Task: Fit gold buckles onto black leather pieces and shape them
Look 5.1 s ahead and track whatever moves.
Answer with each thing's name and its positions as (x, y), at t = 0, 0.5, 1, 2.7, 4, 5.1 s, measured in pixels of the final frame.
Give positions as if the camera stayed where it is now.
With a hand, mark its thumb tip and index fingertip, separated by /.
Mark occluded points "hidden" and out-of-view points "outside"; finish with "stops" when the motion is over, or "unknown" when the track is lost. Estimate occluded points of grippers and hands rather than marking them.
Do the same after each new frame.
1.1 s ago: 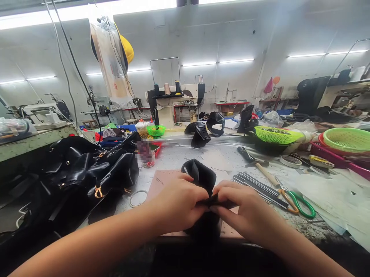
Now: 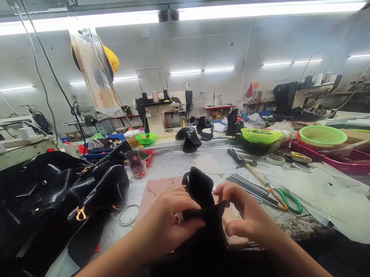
black leather boot upper: (202, 222) (209, 219) (213, 222) (228, 237) (235, 249) (227, 250)
left hand: (204, 222)/(212, 224) (203, 217)/(207, 219) (216, 221)/(216, 215) (233, 255)/(233, 257) (217, 247)/(213, 230) (221, 236)/(211, 230)
right hand: (218, 234)/(220, 207) (226, 193)/(222, 202) (221, 188)/(222, 198) (256, 242)/(275, 258) (276, 249)/(263, 266) (259, 246)/(241, 254)

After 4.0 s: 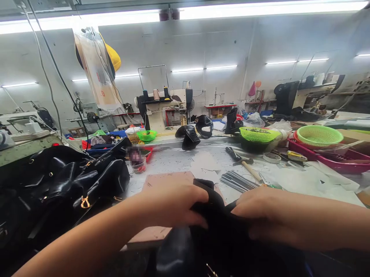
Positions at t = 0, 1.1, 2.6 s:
black leather boot upper: (220, 231) (212, 231) (214, 227)
left hand: (205, 229)/(202, 215) (208, 220)/(199, 214) (202, 203)/(198, 203)
right hand: (254, 231)/(242, 243) (240, 228)/(224, 234) (224, 214)/(208, 209)

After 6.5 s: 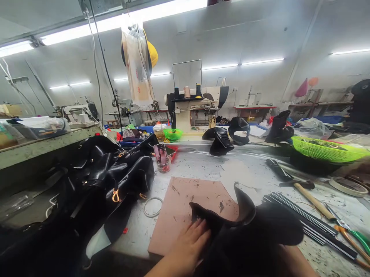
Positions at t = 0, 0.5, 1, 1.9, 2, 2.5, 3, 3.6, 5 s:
black leather boot upper: (246, 235) (248, 235) (240, 232) (235, 235) (235, 233) (230, 232) (230, 232) (231, 233) (231, 228)
left hand: (207, 259)/(211, 232) (209, 266)/(217, 238) (215, 268)/(220, 252) (199, 242)/(205, 227) (197, 238)/(204, 226) (195, 227)/(201, 224) (196, 227)/(200, 224) (196, 226)/(199, 221) (193, 219)/(202, 218)

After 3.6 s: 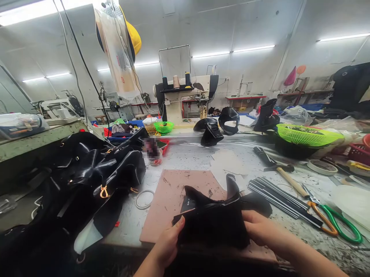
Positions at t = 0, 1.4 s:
right hand: (230, 226)/(232, 231) (251, 238)/(248, 245)

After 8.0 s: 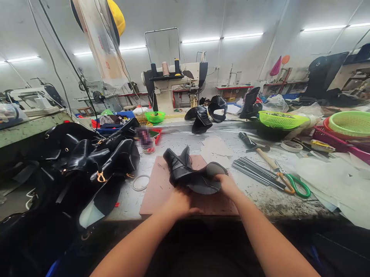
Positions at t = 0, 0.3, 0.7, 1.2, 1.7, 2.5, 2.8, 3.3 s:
black leather boot upper: (193, 173) (193, 171) (191, 172) (191, 173) (192, 171) (186, 175) stops
left hand: (202, 211)/(194, 190) (207, 215)/(203, 187) (213, 213)/(207, 186) (193, 220)/(192, 198) (212, 225)/(207, 193) (193, 216)/(199, 210) (208, 225)/(208, 202) (215, 216)/(214, 198)
right hand: (208, 181)/(211, 183) (210, 179)/(211, 179) (204, 182)/(204, 177) (214, 181)/(216, 184) (212, 182)/(216, 184) (210, 192)/(213, 193) (211, 191)/(214, 193) (208, 193)/(201, 190)

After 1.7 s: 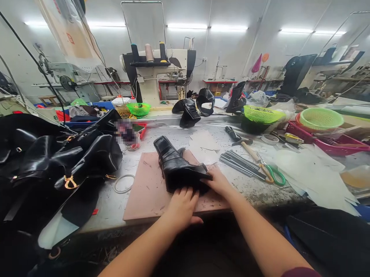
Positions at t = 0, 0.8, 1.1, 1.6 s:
black leather boot upper: (180, 169) (175, 175) stops
left hand: (202, 224)/(197, 192) (182, 218)/(189, 210) (198, 225)/(198, 201) (205, 214)/(203, 195)
right hand: (201, 180)/(205, 181) (200, 191)/(202, 191) (200, 189)/(204, 191) (198, 192)/(191, 189)

